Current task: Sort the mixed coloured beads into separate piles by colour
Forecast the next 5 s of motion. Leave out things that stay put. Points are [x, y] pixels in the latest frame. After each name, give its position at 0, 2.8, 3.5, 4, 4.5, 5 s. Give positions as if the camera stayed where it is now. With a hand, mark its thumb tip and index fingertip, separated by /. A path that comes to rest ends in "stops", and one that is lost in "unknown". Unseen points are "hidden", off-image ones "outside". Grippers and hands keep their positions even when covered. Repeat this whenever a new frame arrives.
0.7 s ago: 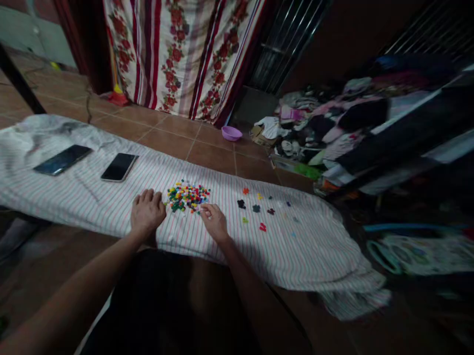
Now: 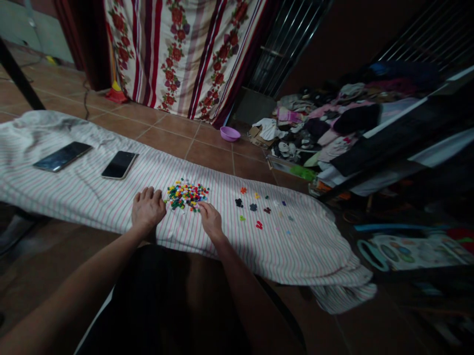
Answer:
left hand: [161, 200]/[161, 193] [162, 201]/[161, 192] [160, 200]/[163, 197] [166, 205]/[165, 202] [171, 203]/[170, 197] [194, 215]/[194, 211]
right hand: [201, 207]/[196, 203] [251, 204]/[245, 200] [201, 216]/[201, 207] [205, 223]/[200, 215] [198, 216]/[193, 210] [201, 217]/[197, 215]

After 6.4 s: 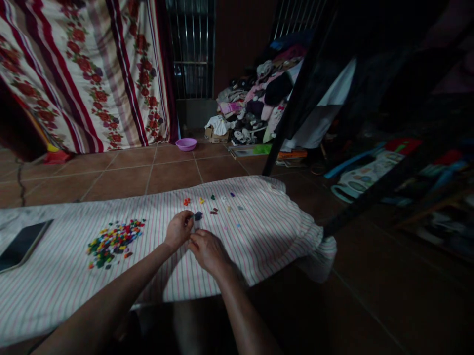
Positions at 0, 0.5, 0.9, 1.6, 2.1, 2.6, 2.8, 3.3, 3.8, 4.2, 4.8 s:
dark green bead: [192, 216] [208, 201] [212, 196] stops
small dark bead: hidden hidden hidden hidden hidden hidden hidden hidden [147, 227] [168, 220] [197, 210]
left hand: [190, 220]/[193, 217] [207, 202]/[210, 201] [210, 198]/[215, 198] [206, 203]/[211, 201] [146, 235]/[150, 226] [120, 248]/[127, 242] [130, 239]/[135, 229] [134, 236]/[141, 231] [144, 232]/[148, 228] [166, 220]/[169, 219] [195, 212]/[197, 210]
right hand: [190, 244]/[189, 245] [196, 247]/[192, 250] [196, 246]/[193, 249] [195, 247]/[193, 250] [171, 257]/[169, 261] [144, 253]/[140, 252] [144, 251]/[139, 250] [150, 252]/[144, 253] [150, 255]/[145, 254] [156, 253]/[154, 253] [180, 241]/[178, 242]

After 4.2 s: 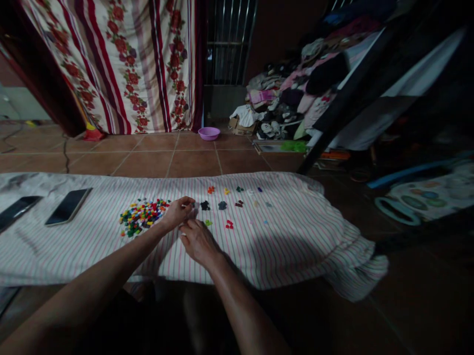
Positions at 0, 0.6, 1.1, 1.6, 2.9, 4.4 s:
small dark bead: [193, 205] [222, 200] [239, 191] [243, 190] hidden hidden
left hand: [191, 205]/[194, 204] [221, 201]/[223, 200] [236, 194]/[239, 192] [239, 193]/[243, 192] [170, 218]/[179, 214] [154, 225]/[161, 223]
right hand: [182, 235]/[179, 234] [206, 228]/[203, 228] [216, 225]/[211, 223] [219, 224]/[214, 223] [178, 236]/[173, 239] [179, 236]/[174, 237]

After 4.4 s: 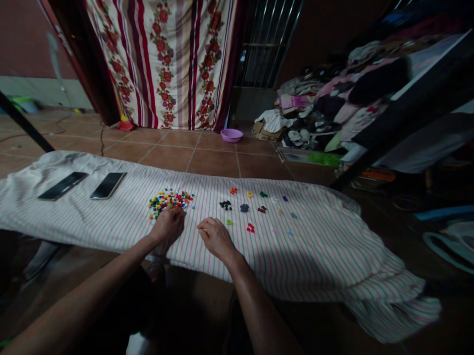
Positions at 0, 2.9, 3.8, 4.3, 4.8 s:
brown bead: [182, 210] [265, 213] hidden hidden hidden
left hand: [179, 215]/[185, 215] [256, 214]/[261, 215] [163, 210]/[169, 209] [163, 225]/[153, 209] [170, 223]/[158, 207]
right hand: [201, 229]/[196, 230] [203, 243]/[201, 239] [188, 222]/[183, 219] [178, 214]/[176, 215] [180, 214]/[179, 213]

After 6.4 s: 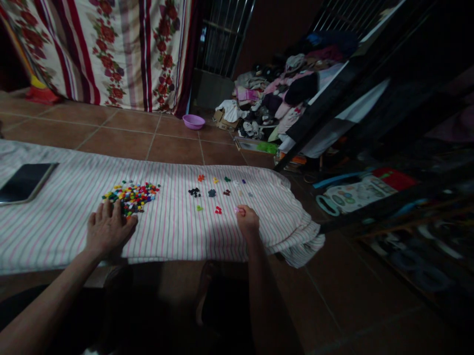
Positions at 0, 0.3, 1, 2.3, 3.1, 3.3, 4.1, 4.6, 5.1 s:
pink bead: hidden hidden hidden [132, 202] [211, 197] [235, 200] [236, 207] stops
right hand: [240, 212]/[237, 209] [242, 211]/[239, 206] [169, 201]/[163, 198] [134, 204]/[130, 204] [213, 200]/[208, 196] [238, 204]/[233, 198] [237, 212]/[233, 204] [235, 212]/[229, 210] [240, 201]/[238, 197]

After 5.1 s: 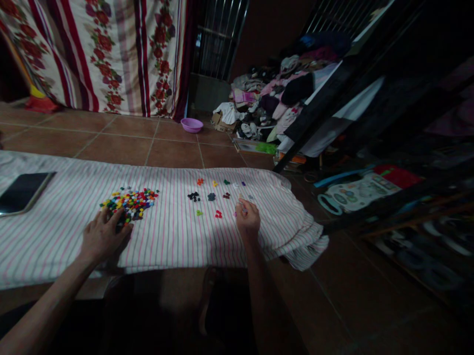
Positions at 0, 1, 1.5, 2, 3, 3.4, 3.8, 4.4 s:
red bead: hidden hidden hidden hidden hidden [138, 217] [150, 213] [153, 214]
left hand: [127, 222]/[119, 210] [116, 235]/[120, 232] [100, 258]/[116, 246] [90, 257]/[84, 238] [113, 257]/[107, 232] [112, 259]/[107, 233] [114, 257]/[108, 232] [128, 245]/[121, 226]

